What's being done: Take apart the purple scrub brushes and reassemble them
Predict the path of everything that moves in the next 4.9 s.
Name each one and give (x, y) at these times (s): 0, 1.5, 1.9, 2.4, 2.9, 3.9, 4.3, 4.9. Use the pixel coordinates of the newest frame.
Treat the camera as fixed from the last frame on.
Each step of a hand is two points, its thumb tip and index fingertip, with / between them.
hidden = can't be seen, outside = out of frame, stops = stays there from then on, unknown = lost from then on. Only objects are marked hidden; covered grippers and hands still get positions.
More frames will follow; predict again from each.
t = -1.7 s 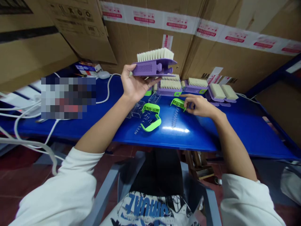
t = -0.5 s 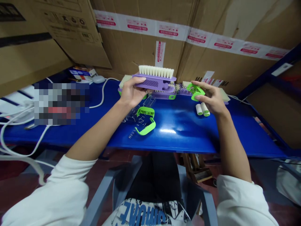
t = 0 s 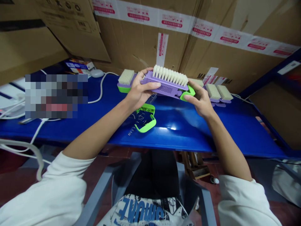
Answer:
purple scrub brush: (167, 84) (173, 87) (166, 79) (172, 102) (173, 107) (172, 111) (175, 110) (171, 110)
green end cap with spring: (188, 94) (187, 99) (178, 94) (166, 117) (163, 120) hidden hidden hidden
white lint roller: (201, 107) (201, 107) (201, 107) (201, 107) (196, 101) (185, 80) (180, 91) (170, 93)
left hand: (160, 85)/(153, 70) (168, 93)/(156, 73) (162, 79)/(152, 62) (169, 116)/(175, 82) (175, 117)/(175, 89) (176, 107)/(175, 87) (181, 114)/(169, 88) (181, 111)/(173, 88)
right hand: (182, 97)/(179, 77) (175, 101)/(196, 64) (197, 84)/(192, 72) (196, 111)/(193, 95) (191, 108)/(191, 95) (181, 83)/(181, 72) (179, 97)/(171, 93) (173, 97)/(171, 91)

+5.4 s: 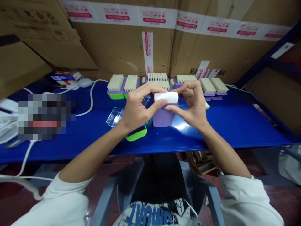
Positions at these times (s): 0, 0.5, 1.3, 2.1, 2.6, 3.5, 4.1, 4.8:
purple scrub brush: (164, 114) (170, 115) (172, 112) (168, 108) (171, 109) (169, 110) (167, 112) (146, 73)
white lint roller: (166, 98) (171, 97) (175, 96) (171, 93) (174, 93) (171, 91) (170, 94) (122, 59)
clear plastic cover: (114, 117) (114, 117) (114, 117) (100, 99) (173, 66) (173, 90) (171, 94) (121, 57)
left hand: (171, 103)/(166, 95) (179, 104)/(176, 95) (164, 92)/(169, 89) (111, 108)/(112, 85) (177, 92)/(173, 48) (169, 108)/(172, 80) (167, 110)/(168, 85) (128, 73)/(125, 63)
right hand: (162, 109)/(172, 88) (165, 108)/(176, 99) (170, 104)/(174, 93) (172, 103)/(177, 85) (172, 103)/(190, 70) (168, 107)/(174, 82) (169, 110)/(171, 87) (179, 89)/(180, 73)

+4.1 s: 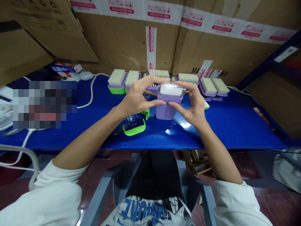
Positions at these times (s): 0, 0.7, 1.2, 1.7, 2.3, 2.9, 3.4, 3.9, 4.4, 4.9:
purple scrub brush: (166, 108) (145, 67) (153, 66) (187, 85) (186, 87) (190, 87) stops
green end cap with spring: hidden (166, 75) (179, 71) (200, 91) (199, 93) stops
white lint roller: (171, 90) (124, 53) (136, 51) (175, 88) stops
clear plastic cover: (171, 90) (124, 51) (135, 53) (175, 88) stops
purple scrub brush: (117, 80) (117, 80) (117, 80) (117, 80) (117, 80) (117, 79) (114, 80) (114, 62) (155, 69) (158, 70)
left hand: (166, 106)/(169, 81) (129, 67)/(127, 57) (142, 72)/(128, 55) (125, 73)/(114, 68) (133, 89)/(118, 71) (118, 75)/(109, 71) (119, 86)/(110, 75) (117, 68)/(100, 57) (163, 76)/(146, 54) (170, 69)/(148, 51)
right hand: (168, 106)/(172, 84) (180, 87)/(182, 72) (165, 73)/(161, 54) (191, 96)/(188, 80) (183, 93)/(188, 78) (200, 80)/(203, 70) (203, 81)/(203, 75) (201, 83)/(199, 73) (204, 83)/(201, 71) (200, 85)/(198, 76)

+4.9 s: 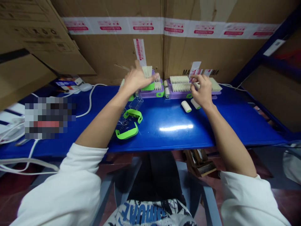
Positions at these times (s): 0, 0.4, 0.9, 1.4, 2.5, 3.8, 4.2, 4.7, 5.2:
purple scrub brush: (148, 76) (147, 77) (147, 77) (147, 77) (140, 77) (134, 77) stops
purple scrub brush: (123, 85) (127, 87) (109, 67) (153, 53) (155, 77) (151, 76) stops
left hand: (159, 74)/(138, 60) (137, 95)/(126, 80) (117, 71)/(101, 61) (140, 78)/(133, 56) (139, 85)/(133, 71) (133, 73)/(139, 77) (129, 72)/(138, 78) (123, 71)/(134, 80) (118, 73)/(124, 76)
right hand: (191, 86)/(188, 78) (194, 85)/(191, 77) (158, 84)/(152, 65) (149, 73)/(153, 46) (152, 92)/(163, 58) (177, 96)/(184, 75) (169, 98)/(177, 76) (165, 97)/(173, 73) (207, 78)/(214, 75)

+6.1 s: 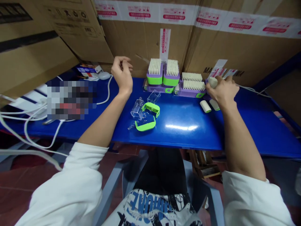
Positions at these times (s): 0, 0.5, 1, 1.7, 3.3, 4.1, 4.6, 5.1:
purple scrub brush: (155, 70) (155, 70) (137, 65) (121, 80) (136, 80) stops
purple scrub brush: (172, 72) (172, 72) (153, 65) (134, 80) (149, 82) stops
purple scrub brush: (236, 84) (236, 84) (236, 84) (236, 84) (239, 87) (244, 89) (231, 86) (188, 78)
left hand: (122, 57)/(130, 61) (156, 75)/(151, 60) (140, 71)/(135, 57) (130, 92)/(121, 74) (133, 70)/(134, 74) (143, 88)/(134, 70) (138, 74)/(129, 66) (157, 84)/(146, 60)
right hand: (208, 83)/(216, 80) (209, 77)/(216, 72) (146, 76)/(150, 60) (130, 92)/(131, 77) (232, 92)/(246, 83) (235, 95)/(256, 85) unknown

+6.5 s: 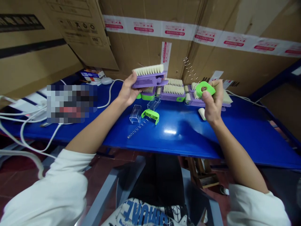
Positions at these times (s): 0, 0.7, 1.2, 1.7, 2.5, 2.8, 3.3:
purple scrub brush: (150, 77) (156, 80) (168, 90) (173, 92) (173, 93) (169, 90) (172, 107)
green end cap with spring: (205, 89) (204, 94) (190, 96) (194, 98) (186, 103) (178, 104) hidden
left hand: (135, 68)/(143, 74) (143, 68)/(149, 76) (157, 83)/(158, 84) (161, 89)/(160, 84) (163, 87)/(157, 79) (161, 86)/(156, 75) (168, 107)/(168, 91)
right hand: (202, 94)/(198, 87) (200, 98)/(201, 94) (187, 101)/(186, 82) (180, 105)/(186, 83) (178, 108)/(186, 77) (185, 101)/(184, 82) (194, 112)/(204, 108)

